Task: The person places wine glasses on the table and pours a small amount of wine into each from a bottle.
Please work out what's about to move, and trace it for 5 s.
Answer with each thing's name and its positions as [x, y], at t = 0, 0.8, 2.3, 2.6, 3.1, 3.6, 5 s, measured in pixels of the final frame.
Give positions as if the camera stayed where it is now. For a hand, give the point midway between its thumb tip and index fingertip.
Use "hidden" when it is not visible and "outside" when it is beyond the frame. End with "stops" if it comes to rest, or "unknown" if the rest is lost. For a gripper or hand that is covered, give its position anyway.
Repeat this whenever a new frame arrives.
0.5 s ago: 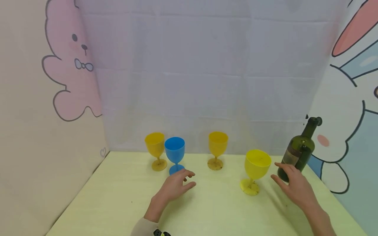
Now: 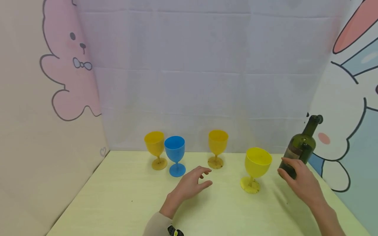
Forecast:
left hand: [210, 177] [234, 170] [256, 161] stops
right hand: [279, 164] [288, 160] [302, 157] [302, 156] [306, 154] [313, 150] [307, 149]

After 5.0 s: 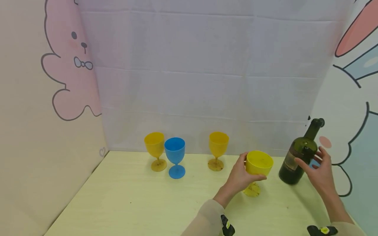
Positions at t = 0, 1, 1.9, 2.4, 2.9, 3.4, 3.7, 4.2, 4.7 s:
green wine bottle: [301, 153] [301, 153] [302, 153] [303, 155] [305, 155] [307, 156] [308, 159] [311, 163] [316, 168]
right hand: [308, 152] [303, 151] [304, 152] [305, 153] [305, 152] [303, 154] [304, 157] [306, 162] [307, 167]

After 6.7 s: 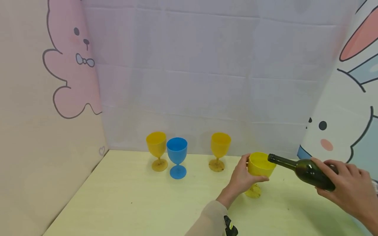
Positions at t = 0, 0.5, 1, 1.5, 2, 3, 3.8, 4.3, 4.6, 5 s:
green wine bottle: [323, 176] [322, 174] [323, 172] [323, 172] [324, 172] [324, 173] [322, 179] [319, 182] [316, 183] [314, 184]
right hand: [313, 173] [312, 173] [317, 174] [317, 174] [318, 174] [317, 174] [312, 175] [307, 178] [304, 180] [302, 180]

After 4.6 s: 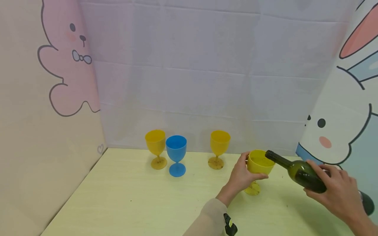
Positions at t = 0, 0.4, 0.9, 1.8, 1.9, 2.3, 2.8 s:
green wine bottle: [315, 180] [312, 181] [309, 182] [306, 177] [307, 176] [306, 172] [303, 170]
left hand: [260, 164] [260, 164] [260, 164] [259, 164] [260, 164] [258, 162] [242, 156]
right hand: [302, 177] [300, 177] [301, 178] [300, 174] [301, 173] [300, 170] [298, 167]

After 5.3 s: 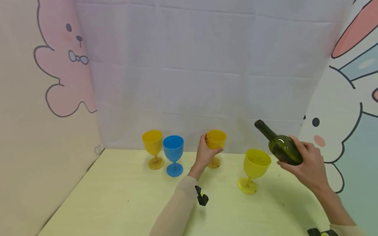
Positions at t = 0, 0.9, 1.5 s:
green wine bottle: [288, 151] [281, 143] [274, 140]
right hand: [283, 151] [276, 142] [269, 139]

